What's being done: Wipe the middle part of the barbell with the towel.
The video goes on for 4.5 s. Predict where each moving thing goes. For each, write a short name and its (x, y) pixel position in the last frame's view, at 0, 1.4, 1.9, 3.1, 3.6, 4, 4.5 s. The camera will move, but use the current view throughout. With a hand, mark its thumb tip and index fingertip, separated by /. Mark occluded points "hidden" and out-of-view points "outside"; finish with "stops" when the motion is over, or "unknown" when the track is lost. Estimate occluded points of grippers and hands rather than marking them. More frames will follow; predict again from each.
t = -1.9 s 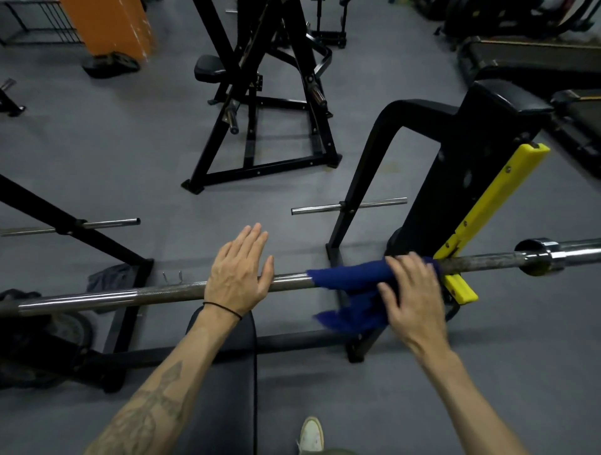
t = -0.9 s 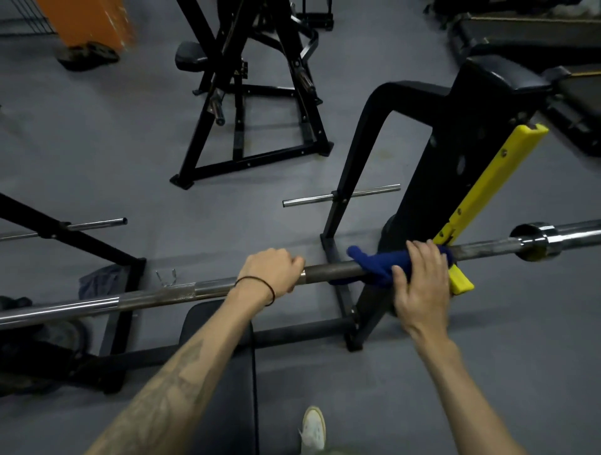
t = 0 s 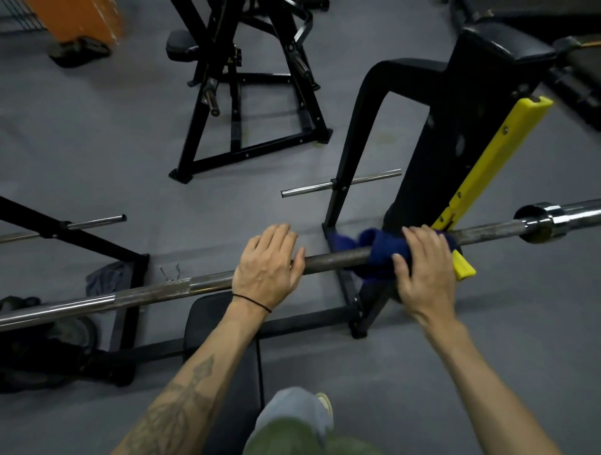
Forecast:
dark blue towel: (387, 253) (386, 259) (411, 249) (350, 266) (387, 264) (384, 260) (404, 257)
left hand: (298, 246)/(288, 234) (303, 249)/(294, 220) (302, 250)/(293, 221) (299, 245)/(286, 218) stops
right hand: (395, 246)/(408, 228) (384, 248)/(409, 229) (380, 247)/(403, 232) (356, 272)/(365, 235) (397, 251)/(411, 223) (394, 253)/(412, 223) (386, 245)/(400, 230)

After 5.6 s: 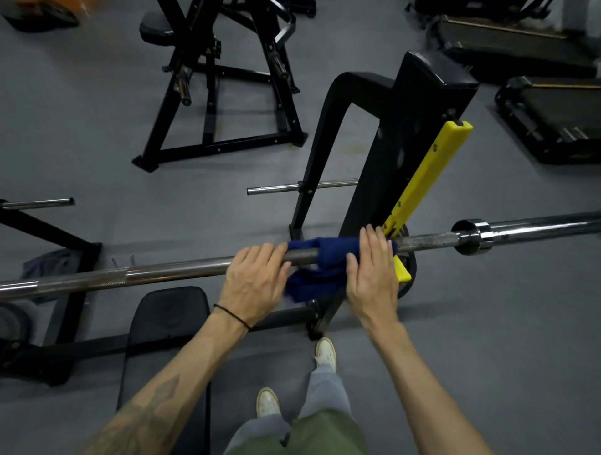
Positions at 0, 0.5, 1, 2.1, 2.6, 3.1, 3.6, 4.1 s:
dark blue towel: (334, 265) (344, 258) (349, 257) (352, 260) (340, 262) (360, 258) (343, 258) (336, 264)
left hand: (288, 257)/(277, 248) (291, 229)/(275, 255) (281, 245)/(269, 227) (282, 244)/(269, 217) (283, 243)/(269, 216) (283, 244)/(270, 217) (281, 245)/(271, 217) (282, 248)/(268, 233)
right hand: (349, 251)/(364, 228) (335, 250)/(359, 233) (295, 269)/(317, 236) (300, 275)/(320, 238) (351, 255)/(375, 233) (316, 249)/(345, 231) (299, 273)/(311, 237) (347, 257)/(366, 231)

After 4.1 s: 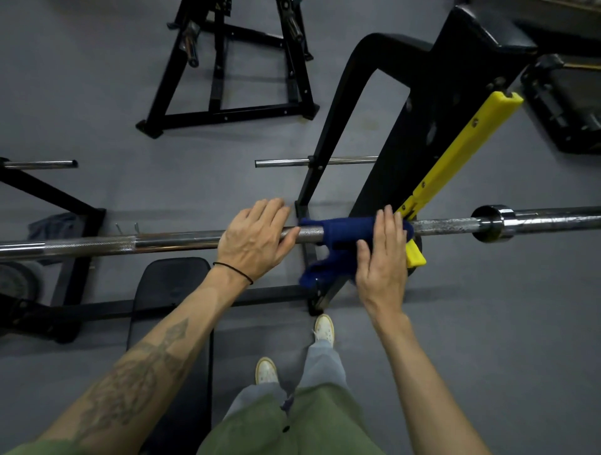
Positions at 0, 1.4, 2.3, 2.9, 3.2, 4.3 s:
dark blue towel: (349, 244) (346, 238) (368, 233) (357, 239) (380, 235) (365, 233)
left hand: (295, 224)/(280, 208) (294, 213)/(283, 181) (284, 214)/(280, 179) (284, 213)/(279, 183) stops
right hand: (362, 237)/(384, 212) (343, 241)/(367, 209) (348, 228)/(379, 211) (300, 250)/(324, 215) (329, 228)/(361, 210) (359, 233)/(386, 215)

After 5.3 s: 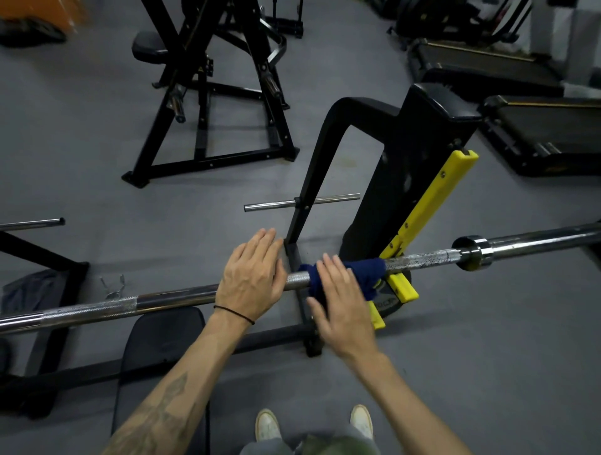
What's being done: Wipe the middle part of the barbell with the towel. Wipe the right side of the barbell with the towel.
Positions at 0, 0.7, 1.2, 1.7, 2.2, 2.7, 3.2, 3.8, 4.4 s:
dark blue towel: (357, 277) (363, 283) (333, 279) (312, 290) (320, 285) (467, 257) (406, 262) (455, 262) (425, 262)
steel barbell: (90, 311) (89, 313) (93, 313) (94, 316) (95, 315) (137, 312) (128, 310) (158, 302) (157, 302)
left hand: (276, 260)/(274, 238) (279, 260)/(276, 238) (284, 263)/(282, 243) (282, 262)/(275, 241) (294, 268)/(284, 253) (356, 257)/(342, 238) (350, 261)/(333, 244) (356, 255)/(337, 239) (357, 252)/(340, 239)
right hand: (309, 292)/(323, 259) (305, 284)/(329, 261) (314, 297)/(330, 262) (309, 299)/(324, 261) (339, 274)/(330, 259) (521, 237)/(508, 239) (390, 293)/(381, 282) (451, 274)/(439, 271) (384, 286)/(381, 279)

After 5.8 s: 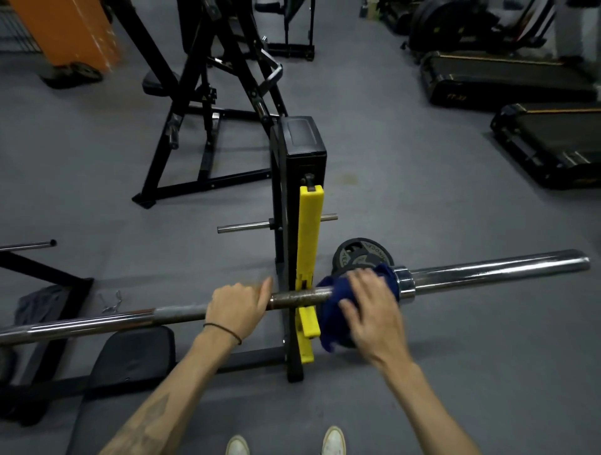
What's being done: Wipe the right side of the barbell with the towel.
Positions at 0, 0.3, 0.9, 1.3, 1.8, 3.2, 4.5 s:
dark blue towel: (349, 302) (354, 298) (372, 289) (357, 297) (369, 291) (349, 295) (320, 302)
steel barbell: (9, 336) (10, 335) (27, 329) (35, 330) (26, 330) (16, 333) (8, 338)
left hand: (264, 284)/(258, 287) (276, 298)/(267, 284) (273, 288)/(264, 275) (272, 294)/(267, 284) (272, 290)/(264, 291) (247, 277)/(238, 285) (246, 279)/(238, 294)
right hand: (339, 300)/(348, 274) (302, 314)/(316, 280) (317, 300)/(336, 277) (351, 272)/(351, 282) (322, 285)/(318, 286) (317, 317)/(330, 283) (300, 295)/(324, 266)

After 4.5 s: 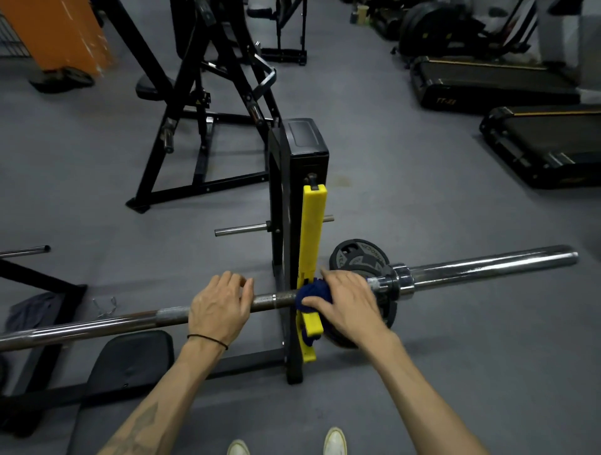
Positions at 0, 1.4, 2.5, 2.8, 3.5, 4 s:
dark blue towel: (321, 300) (331, 298) (343, 296) (353, 295) (351, 307) (350, 289)
steel barbell: (11, 341) (6, 338) (15, 339) (26, 334) (12, 338) (16, 336)
left hand: (248, 279)/(240, 294) (250, 280)/(238, 281) (245, 278)/(238, 289) (254, 281)/(239, 300) (260, 284)/(253, 292) (261, 281)/(251, 286)
right hand: (302, 294)/(324, 265) (316, 296)/(342, 269) (315, 294)/(320, 279) (355, 289)/(362, 268) (365, 291)/(374, 268) (326, 296)/(333, 281)

